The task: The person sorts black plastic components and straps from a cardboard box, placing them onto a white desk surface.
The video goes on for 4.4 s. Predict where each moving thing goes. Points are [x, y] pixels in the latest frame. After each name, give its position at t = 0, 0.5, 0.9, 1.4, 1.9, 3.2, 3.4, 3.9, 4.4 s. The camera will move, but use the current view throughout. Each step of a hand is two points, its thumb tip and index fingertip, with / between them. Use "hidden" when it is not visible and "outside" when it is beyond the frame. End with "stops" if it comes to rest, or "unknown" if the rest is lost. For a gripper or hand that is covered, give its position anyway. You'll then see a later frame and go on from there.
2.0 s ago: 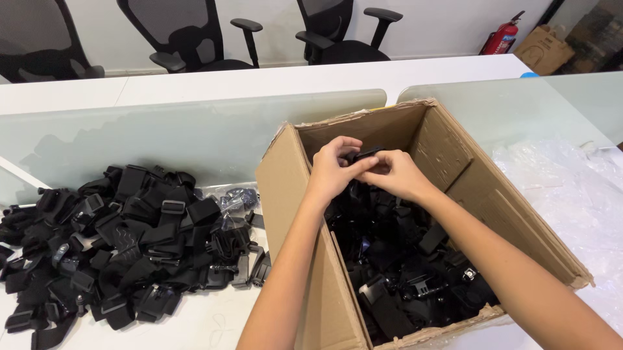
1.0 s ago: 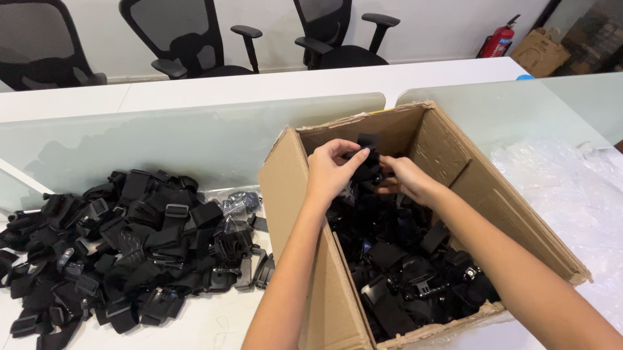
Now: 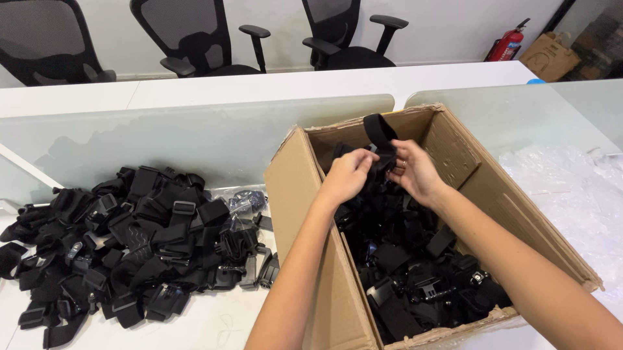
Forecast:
black elastic strap mount: [378, 148] [378, 148] [391, 150] [378, 152] [379, 149] [306, 167] [243, 182] [166, 187] [166, 187]
left hand: [371, 158]/[374, 156] [366, 138]/[339, 133] [379, 142]/[368, 159] [359, 147]/[348, 132] [354, 140]/[360, 139] [263, 162]/[270, 154] [203, 181]/[201, 178] [167, 204]/[151, 192] [207, 179]/[174, 163]
right hand: [398, 143]/[382, 151] [407, 136]/[396, 133] [418, 140]/[404, 115] [390, 146]/[396, 133] [394, 143]/[391, 134] [308, 160]/[304, 149] [259, 214]/[245, 171] [240, 234]/[220, 191] [263, 187]/[257, 173]

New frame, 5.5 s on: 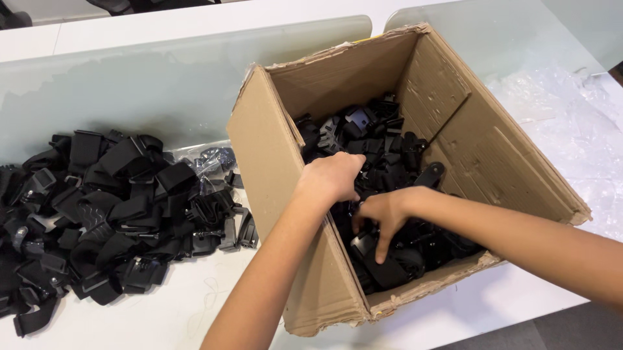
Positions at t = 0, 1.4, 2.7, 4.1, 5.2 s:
black elastic strap mount: [378, 259] [394, 145] [386, 130] [416, 111] [389, 123]
left hand: [355, 202]/[358, 166] [379, 126]/[377, 110] [358, 115]/[359, 101] [410, 140]/[403, 136] [365, 150]/[362, 126]
right hand: [383, 261]/[359, 231] [379, 162]/[373, 135] [390, 143]/[381, 110] [436, 94]/[431, 95] [428, 101]/[411, 101]

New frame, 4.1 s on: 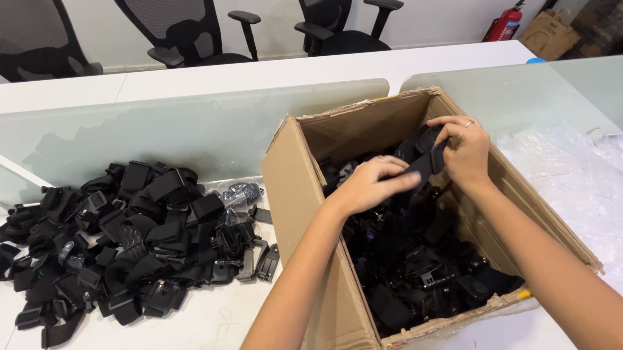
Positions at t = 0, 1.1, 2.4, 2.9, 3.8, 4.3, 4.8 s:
black elastic strap mount: [421, 157] [398, 165] [398, 165] [402, 158] [407, 146] [392, 162] [377, 157]
left hand: [417, 181]/[413, 178] [379, 189]/[377, 168] [388, 183]/[372, 168] [368, 191]/[374, 152] [387, 194]/[361, 170] [382, 173]/[376, 167] [391, 153]/[377, 167]
right hand: [442, 143]/[438, 144] [436, 149]/[421, 148] [428, 154]/[413, 149] [437, 144]/[423, 141] [423, 139]/[429, 123] [407, 160]/[404, 146] [394, 160]/[391, 143]

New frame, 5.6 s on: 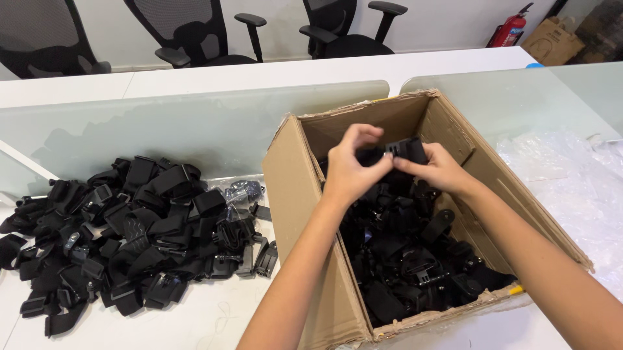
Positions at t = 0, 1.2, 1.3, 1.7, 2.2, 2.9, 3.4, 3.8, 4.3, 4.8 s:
black elastic strap mount: [397, 154] [380, 156] [374, 165] [288, 175] [226, 196] [230, 178] stops
black elastic strap mount with thumbscrew: [425, 276] [425, 276] [425, 276] [425, 276] [425, 276] [425, 276] [428, 276] [435, 278] [404, 192] [392, 184]
left hand: [391, 153]/[377, 131] [361, 159]/[358, 151] [356, 159]/[355, 154] [274, 177]/[267, 167] [226, 191]/[212, 188] [395, 249]/[410, 220] [375, 246]/[389, 231] [378, 249]/[387, 232] [408, 200]/[384, 179] [387, 200]/[379, 198]
right hand: [397, 164]/[395, 162] [430, 110]/[377, 118] [416, 112]/[363, 115] [346, 133]/[333, 131] [364, 187]/[358, 174] [419, 246]/[405, 238] [434, 280]/[406, 257] [427, 278]/[415, 263] [400, 180]/[392, 181] [400, 179]/[393, 168]

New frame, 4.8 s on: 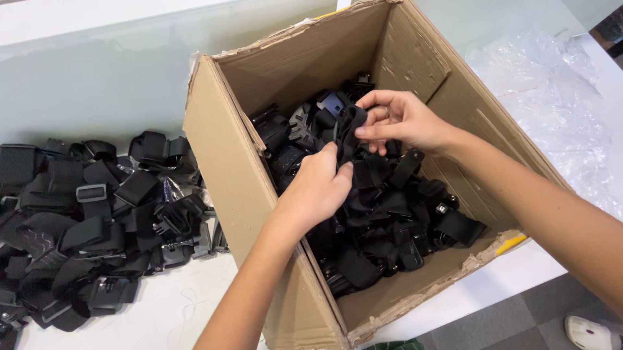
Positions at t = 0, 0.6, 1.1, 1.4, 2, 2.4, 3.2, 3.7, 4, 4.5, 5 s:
black elastic strap mount with thumbscrew: [352, 141] [338, 131] [354, 134] [347, 123] [352, 115] [358, 117] [345, 137] [370, 130] [375, 120] [383, 115] [388, 108]
left hand: [348, 164]/[339, 160] [349, 138]/[336, 134] [334, 141]/[337, 115] [331, 129]/[329, 117] [328, 119]/[335, 122] [330, 118]/[338, 123] [342, 118]/[325, 122] [360, 177]/[336, 118] [351, 160]/[328, 128] [353, 162]/[340, 131] [355, 152]/[334, 133]
right hand: [362, 133]/[352, 117] [366, 158]/[345, 95] [367, 153]/[338, 94] [378, 125]/[356, 99] [395, 107]/[390, 106] [387, 131]/[367, 105] [375, 142]/[368, 138] [396, 90]/[377, 110] [403, 81]/[383, 104] [416, 73]/[387, 102] [429, 61]/[394, 96]

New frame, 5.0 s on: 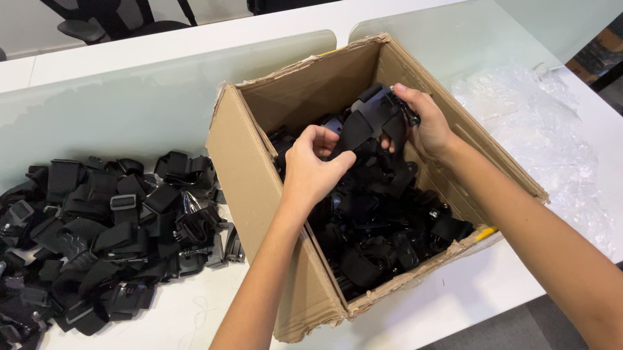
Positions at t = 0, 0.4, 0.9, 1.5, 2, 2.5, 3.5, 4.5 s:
black elastic strap mount with thumbscrew: [374, 121] [374, 116] [364, 118] [333, 137] [250, 123] [195, 205] [211, 205] [196, 200]
left hand: [350, 155]/[333, 142] [359, 156]/[342, 136] [344, 145]/[339, 142] [302, 159]/[296, 148] [175, 169]/[216, 158] [118, 225]/[172, 202] [201, 216]/[168, 221] [193, 213]/[186, 200]
right hand: [402, 85]/[379, 112] [406, 86]/[370, 109] [362, 158]/[360, 129] [339, 147]/[332, 111] [280, 108]/[248, 54] [219, 198]/[177, 168] [215, 219]/[212, 205] [217, 207]/[224, 170]

